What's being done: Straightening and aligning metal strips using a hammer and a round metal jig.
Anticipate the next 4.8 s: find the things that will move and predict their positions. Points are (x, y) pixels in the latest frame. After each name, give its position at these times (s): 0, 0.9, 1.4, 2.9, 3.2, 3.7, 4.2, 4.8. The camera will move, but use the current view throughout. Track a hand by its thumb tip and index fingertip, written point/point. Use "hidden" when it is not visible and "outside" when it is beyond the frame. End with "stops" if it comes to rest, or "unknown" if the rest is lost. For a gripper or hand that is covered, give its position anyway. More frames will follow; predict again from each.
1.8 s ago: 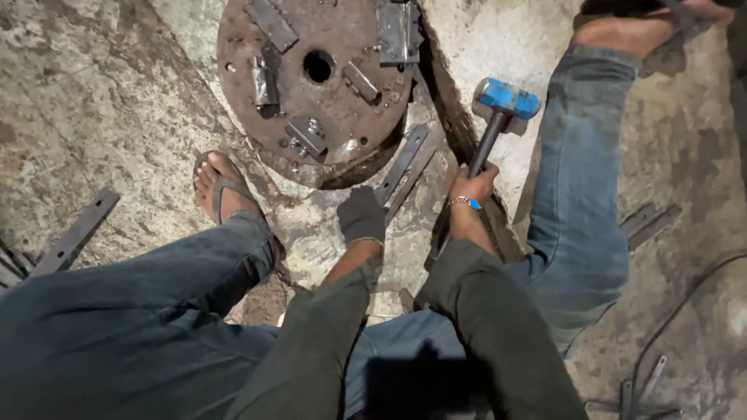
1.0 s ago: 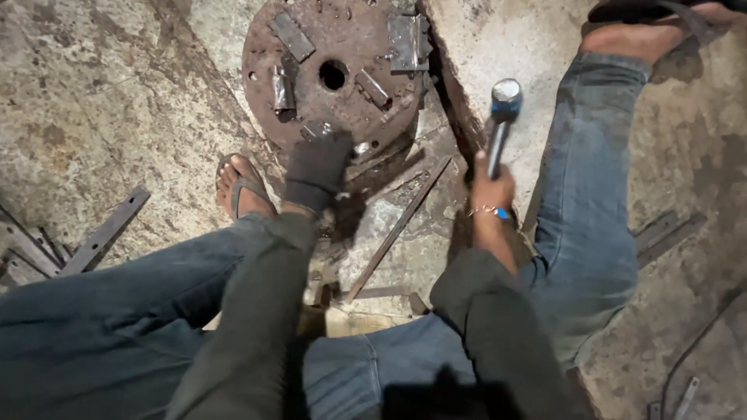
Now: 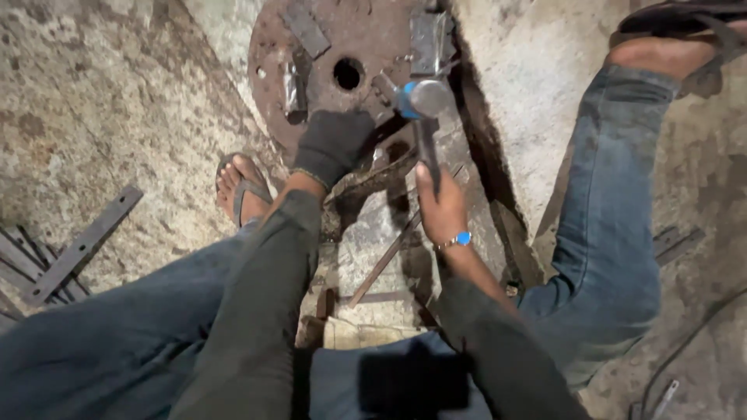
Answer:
blue-headed hammer: (425, 134) (424, 138) (419, 138) (490, 133) (526, 146) (506, 167) (501, 153) (495, 150)
flat gray metal strip with holes: (385, 119) (370, 125) (381, 125) (373, 112) (383, 114) (411, 130) (383, 112) (393, 120)
left hand: (370, 137)/(360, 132) (324, 156)/(326, 150) (364, 153)/(357, 144) (330, 162)/(329, 159) (378, 159)/(368, 150) (407, 147)/(397, 123) (333, 155)/(327, 146) (360, 168)/(344, 153)
right hand: (421, 170)/(423, 178) (417, 171)/(423, 175) (418, 173)/(425, 184) (474, 160)/(491, 170) (503, 170)/(521, 173) (430, 184)/(422, 180) (479, 172)/(507, 179) (464, 186)/(456, 202)

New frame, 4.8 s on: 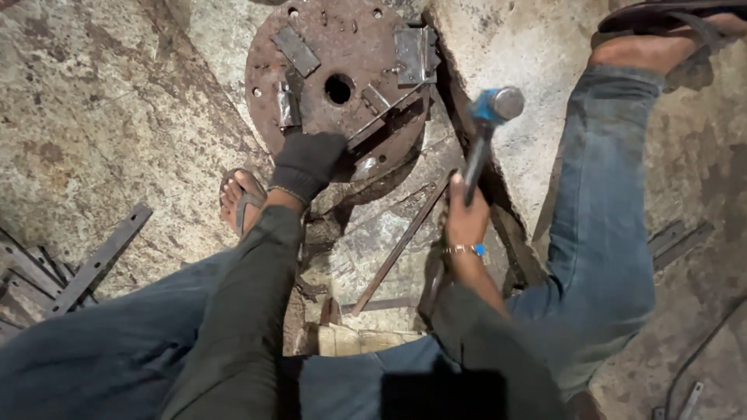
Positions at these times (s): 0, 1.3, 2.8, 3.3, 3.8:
blue-headed hammer: (483, 140) (418, 134) (427, 136) (521, 169) (527, 171)
flat gray metal strip with holes: (383, 117) (368, 126) (377, 132) (406, 122) (432, 144)
left hand: (353, 165)/(337, 152) (326, 157)/(324, 155) (319, 173)/(322, 170) (382, 165)/(372, 162) (419, 142)/(442, 171)
right hand: (457, 178)/(451, 195) (422, 179)/(422, 198) (429, 176)/(425, 194) (493, 192)/(508, 203) (498, 200)/(518, 208)

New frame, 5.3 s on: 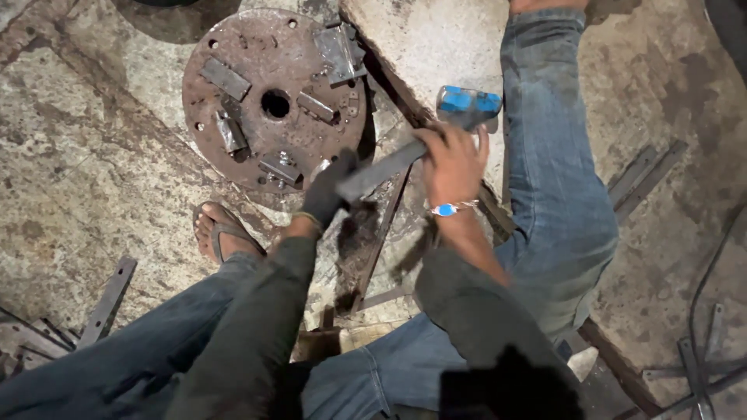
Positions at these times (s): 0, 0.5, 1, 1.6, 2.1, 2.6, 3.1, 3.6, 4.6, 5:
flat gray metal strip with holes: (403, 160) (452, 116) (416, 118) (421, 118) (421, 117) (420, 122) (418, 112) (417, 114) stops
long thin rusty metal bar: (382, 237) (396, 216) (401, 129) (411, 129) (412, 139) (412, 143) (410, 137) (411, 130) stops
left hand: (360, 162)/(372, 180) (392, 231)/(382, 227) (412, 141)/(404, 132) (408, 135)/(403, 120) (406, 130)/(402, 119) (407, 128)/(402, 118) (407, 127)/(400, 115) (407, 127)/(403, 116) stops
right hand: (428, 153)/(420, 131) (433, 169)/(461, 151) (425, 160)/(430, 146) (420, 162)/(424, 142) (423, 161)/(424, 140) (422, 158)/(422, 139) (420, 158)/(423, 139) (420, 158)/(422, 136) (411, 161)/(423, 132) (427, 153)/(417, 140)

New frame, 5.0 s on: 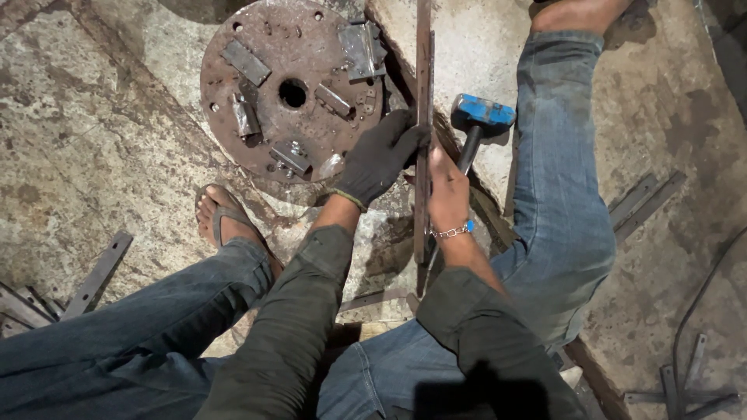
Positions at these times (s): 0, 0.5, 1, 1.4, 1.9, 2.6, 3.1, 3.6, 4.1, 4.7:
blue-headed hammer: (473, 142) (473, 142) (473, 142) (473, 142) (469, 135) (484, 74) (457, 80) (475, 94) (486, 98) (474, 115)
flat gray metal strip with holes: (431, 117) (428, 119) (421, 126) (430, 154) (422, 107) (438, 76) (430, 95) (431, 107) (453, 83) (473, 60)
long thin rusty metal bar: (423, 126) (418, 141) (416, 143) (381, 184) (384, 200) stops
left hand: (419, 129)/(417, 119) (415, 131)/(407, 120) (414, 132)/(407, 123) (390, 187)/(382, 158) (406, 149)/(409, 165) (419, 127)/(411, 139) (413, 142)/(409, 156) (395, 150)/(420, 168) (428, 140)/(429, 149) (446, 114)/(446, 128)
right hand: (435, 153)/(426, 140) (423, 159)/(428, 144) (417, 161)/(424, 141) (425, 153)/(437, 134) (444, 130)/(458, 117) (477, 100)/(458, 124) (457, 100)/(445, 127) (470, 109)/(456, 136) (479, 120)/(463, 140) (472, 137)/(455, 157)

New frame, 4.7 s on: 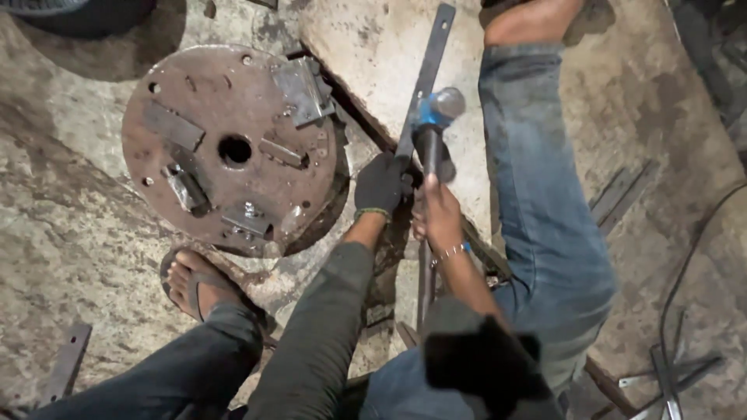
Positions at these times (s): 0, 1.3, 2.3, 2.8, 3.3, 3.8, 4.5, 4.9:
blue-headed hammer: (433, 152) (447, 136) (439, 124) (424, 118) (425, 127) stops
flat gray metal strip with holes: (423, 91) (425, 107) (400, 173) (383, 207) (370, 186) hidden hidden hidden
left hand: (403, 154)/(406, 165) (404, 182)/(400, 187) (386, 246)/(387, 257) (374, 288)/(362, 293) (364, 228)/(362, 233) (194, 50)/(194, 58) (132, 232)/(111, 234) (308, 211)/(285, 203)
right hand: (435, 177)/(421, 197) (444, 161)/(426, 182) (431, 143)/(423, 165) (418, 150)/(431, 146) (374, 180)/(380, 160) (299, 220)/(302, 176) (309, 210)/(309, 180) (587, 149)/(613, 121)

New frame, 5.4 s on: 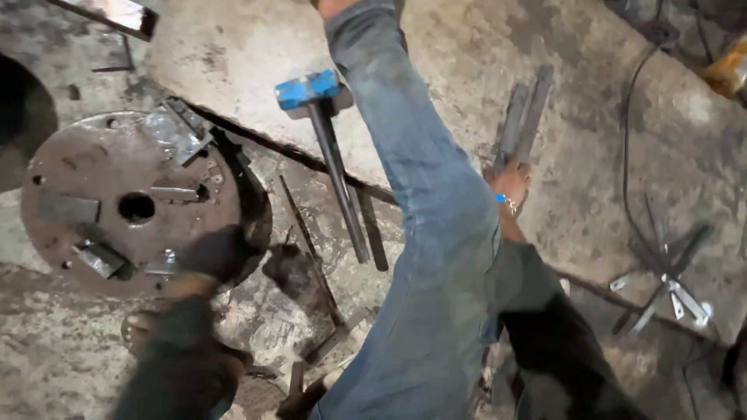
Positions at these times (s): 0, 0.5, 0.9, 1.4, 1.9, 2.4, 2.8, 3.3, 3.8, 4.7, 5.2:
long thin rusty metal bar: (312, 251) (293, 241) (290, 240) (236, 153) (261, 146) (279, 159) (285, 157) (289, 164) (291, 168) (289, 170) (298, 240)
flat gray metal strip with holes: (531, 119) (520, 121) (528, 72) (283, 201) (249, 213) (249, 211) (252, 201) (254, 200) (257, 202) (260, 209) (284, 202)
left hand: (267, 259)/(239, 263) (323, 265)/(304, 271) (304, 267)/(291, 261) (218, 230)/(204, 209) (242, 228)/(242, 210) (231, 229)/(229, 207) (231, 226)/(229, 204) (236, 227)/(233, 205) (235, 225)/(235, 205) (238, 236)/(239, 215) (287, 282)/(281, 282)
right hand: (471, 157)/(494, 150) (475, 173)/(491, 165) (527, 130)/(540, 108) (290, 228)/(283, 191) (267, 244)/(266, 209) (275, 242)/(265, 215) (276, 236)/(273, 205) (281, 228)/(279, 202) (282, 230)/(278, 203) (283, 238)/(280, 206) (289, 215)/(287, 191)

